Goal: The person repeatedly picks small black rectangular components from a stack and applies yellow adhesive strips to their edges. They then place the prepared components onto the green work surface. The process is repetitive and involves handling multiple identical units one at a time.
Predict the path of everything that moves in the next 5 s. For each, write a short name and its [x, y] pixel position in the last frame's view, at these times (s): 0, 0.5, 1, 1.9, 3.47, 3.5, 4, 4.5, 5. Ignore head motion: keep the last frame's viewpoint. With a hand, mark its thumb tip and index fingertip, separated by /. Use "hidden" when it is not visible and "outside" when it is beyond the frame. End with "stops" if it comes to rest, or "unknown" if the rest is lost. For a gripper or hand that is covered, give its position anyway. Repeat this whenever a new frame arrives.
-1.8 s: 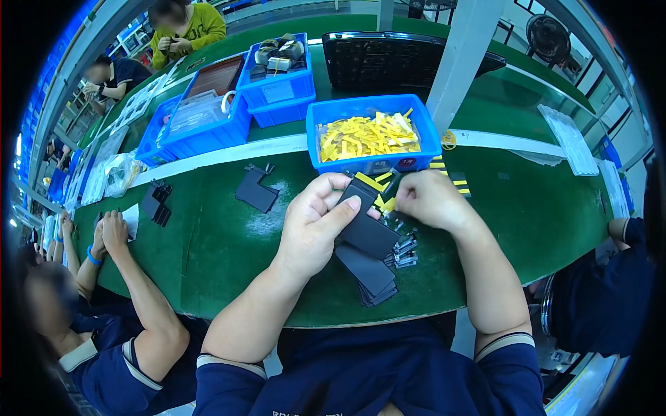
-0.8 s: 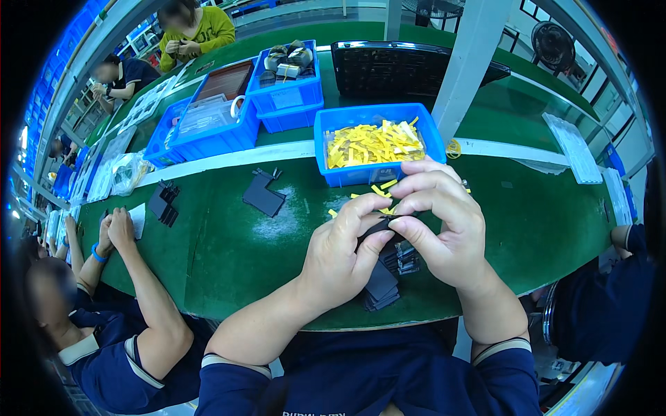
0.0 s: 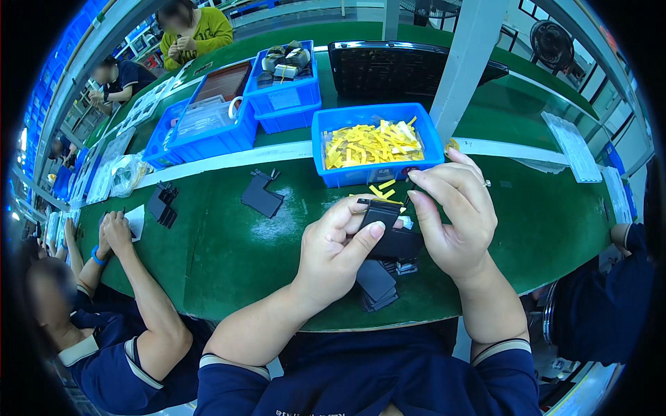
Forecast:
black L-shaped component: [387, 232] [383, 229] [386, 229] [392, 245] [268, 197] [270, 198] [272, 198] [260, 194] [260, 194]
sheet of yellow adhesive strips: hidden hidden hidden hidden [441, 183] [441, 183] [443, 182] [424, 186] [391, 193]
left hand: [379, 224]/[379, 200] [373, 225]/[374, 201] [374, 224]/[374, 202] [379, 231]/[386, 208] [269, 181]/[232, 156] [276, 186]/[235, 157] [277, 177]/[244, 149] [362, 211]/[367, 198] [373, 208]/[366, 188]
right hand: [416, 192]/[417, 178] [413, 190]/[409, 180] [411, 197]/[413, 191] [413, 215]/[405, 200] [456, 155]/[455, 149] [461, 153]/[463, 150] [448, 173]/[460, 179] [405, 208]/[408, 207] [382, 194]/[383, 193]

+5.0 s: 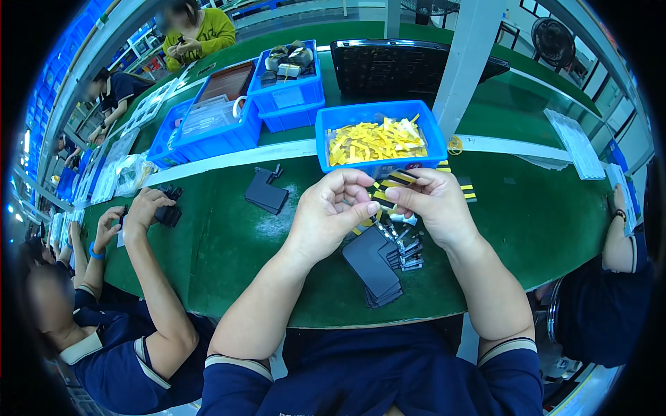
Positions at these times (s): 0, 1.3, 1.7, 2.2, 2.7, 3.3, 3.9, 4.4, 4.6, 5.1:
black L-shaped component: [370, 260] [381, 234] [388, 236] [389, 236] [389, 236] [389, 232] [386, 243] [375, 215] stops
sheet of yellow adhesive strips: [394, 188] [422, 212] [418, 197] [420, 198] [422, 204] [424, 205] [439, 159] [377, 158] stops
left hand: [376, 204]/[370, 185] [386, 221]/[380, 205] [381, 214]/[387, 209] [382, 216]/[389, 209] [384, 214]/[386, 212] [384, 223]/[389, 209] [385, 228]/[391, 222] [372, 210]/[367, 196] stops
right hand: [386, 190]/[387, 189] [396, 206]/[397, 191] [402, 202]/[401, 186] [401, 201]/[399, 187] [397, 207]/[400, 189] [399, 212]/[397, 190] [425, 182]/[428, 176] [422, 182]/[424, 170] [420, 183]/[418, 172] [410, 189]/[407, 179]

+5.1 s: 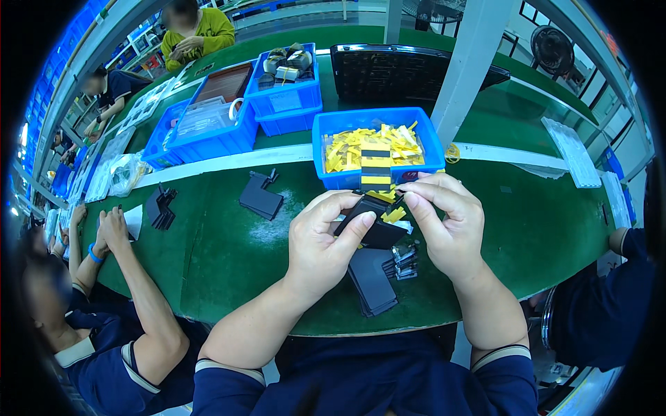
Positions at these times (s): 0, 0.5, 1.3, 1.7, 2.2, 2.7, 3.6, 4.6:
black L-shaped component: [373, 223] [376, 229] [380, 236] [375, 226] [384, 232] [384, 236] [388, 244] [293, 189]
sheet of yellow adhesive strips: [376, 168] [379, 174] [389, 179] [381, 171] [396, 184] [401, 191] [409, 181] [399, 184]
left hand: [368, 218]/[364, 206] [372, 219]/[370, 207] [375, 223]/[377, 209] [375, 220]/[370, 205] [385, 234]/[386, 219] [390, 245]/[388, 225] [376, 230]/[379, 222] [284, 159]/[278, 145]
right hand: [408, 198]/[406, 188] [409, 200]/[412, 198] [405, 207]/[398, 194] [397, 218]/[398, 196] [396, 228]/[402, 220] [389, 241]/[402, 222] [407, 206]/[409, 151] [397, 201]/[403, 154]

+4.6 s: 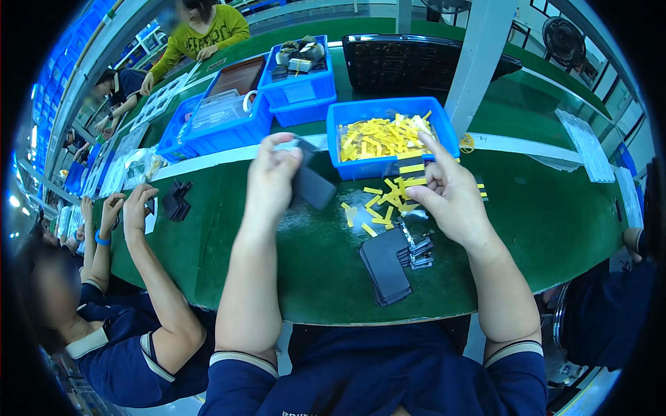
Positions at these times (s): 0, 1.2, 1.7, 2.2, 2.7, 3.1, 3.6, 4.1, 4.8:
black L-shaped component: [307, 179] [275, 184] stops
black L-shaped component: [385, 262] [385, 262] [385, 234] [397, 230] [398, 231] [398, 230] [390, 221] [394, 225] [393, 211]
sheet of yellow adhesive strips: [412, 174] [446, 163] [429, 193] [436, 196] [433, 198] [426, 206] [416, 191] [430, 167] [397, 175]
left hand: [298, 149]/[292, 137] [370, 220]/[359, 193] [387, 219]/[381, 195] [392, 217]/[394, 205] [393, 217]/[396, 203] [392, 223]/[394, 208] [384, 208]/[388, 200] [389, 210]/[392, 198] [386, 208]/[379, 190]
right hand: [410, 190]/[416, 144] [425, 176]/[423, 162] [413, 202]/[412, 189] [415, 199]/[413, 186] [414, 199]/[411, 186] [403, 206]/[409, 189] [426, 200]/[421, 187] [424, 191]/[429, 191] [430, 180]/[429, 168]

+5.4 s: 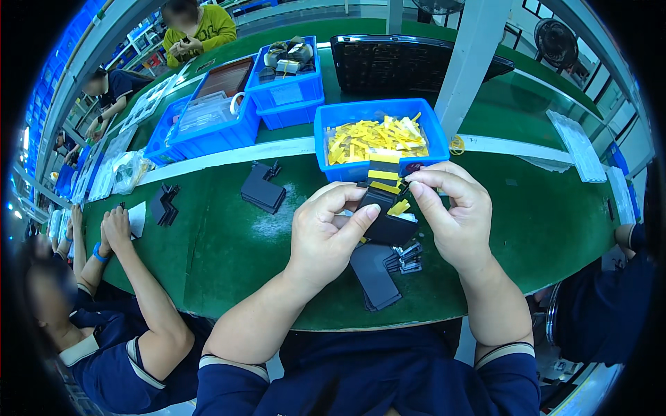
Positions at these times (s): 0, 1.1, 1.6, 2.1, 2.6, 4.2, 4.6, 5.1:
black L-shaped component: [383, 218] [389, 233] [381, 215] [393, 226] [391, 228] [263, 185] stops
sheet of yellow adhesive strips: [384, 174] [394, 177] [387, 174] [404, 193] [395, 180] [401, 182] [396, 193] [419, 171]
left hand: [373, 211]/[368, 195] [378, 218]/[379, 207] [380, 216]/[372, 199] [389, 229]/[390, 214] [380, 222]/[375, 207] [250, 160]/[236, 149] [376, 214]/[376, 185] [344, 218]/[332, 195]
right hand: [415, 188]/[412, 180] [413, 203]/[404, 189] [396, 212]/[399, 196] [399, 223]/[404, 215] [442, 180]/[441, 133] [396, 198]/[398, 170] [392, 197]/[389, 188] [413, 175]/[410, 160]

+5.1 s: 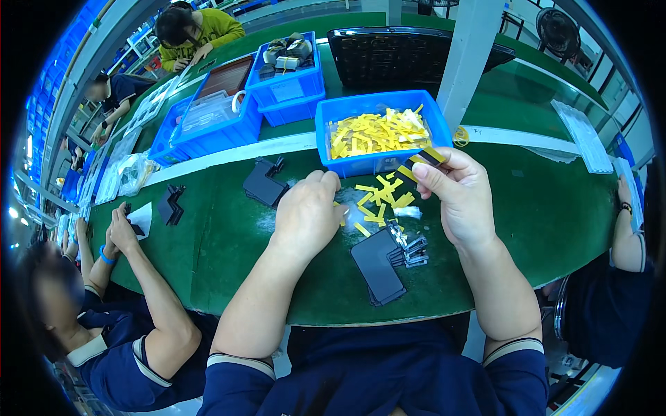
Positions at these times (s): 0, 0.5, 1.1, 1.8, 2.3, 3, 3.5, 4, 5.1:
black L-shaped component: [377, 263] [380, 248] [390, 231] [389, 231] [391, 232] [383, 222] [386, 230] [380, 209] [390, 220]
sheet of yellow adhesive strips: [421, 163] [415, 174] [418, 179] [415, 181] [413, 185] [406, 178] [433, 143] [376, 165] [389, 173]
left hand: [348, 212]/[335, 190] [393, 243]/[375, 188] [386, 213]/[392, 199] [387, 212]/[390, 198] [386, 219]/[386, 203] [376, 204]/[382, 195] [382, 215]/[388, 207] [377, 204]/[368, 188] [381, 210]/[381, 195]
right hand: [415, 167]/[412, 152] [407, 187]/[410, 170] [409, 191]/[409, 176] [406, 192]/[403, 178] [395, 197]/[401, 183] [406, 204]/[409, 185] [431, 170]/[434, 170] [423, 175]/[423, 162] [413, 190]/[417, 186]

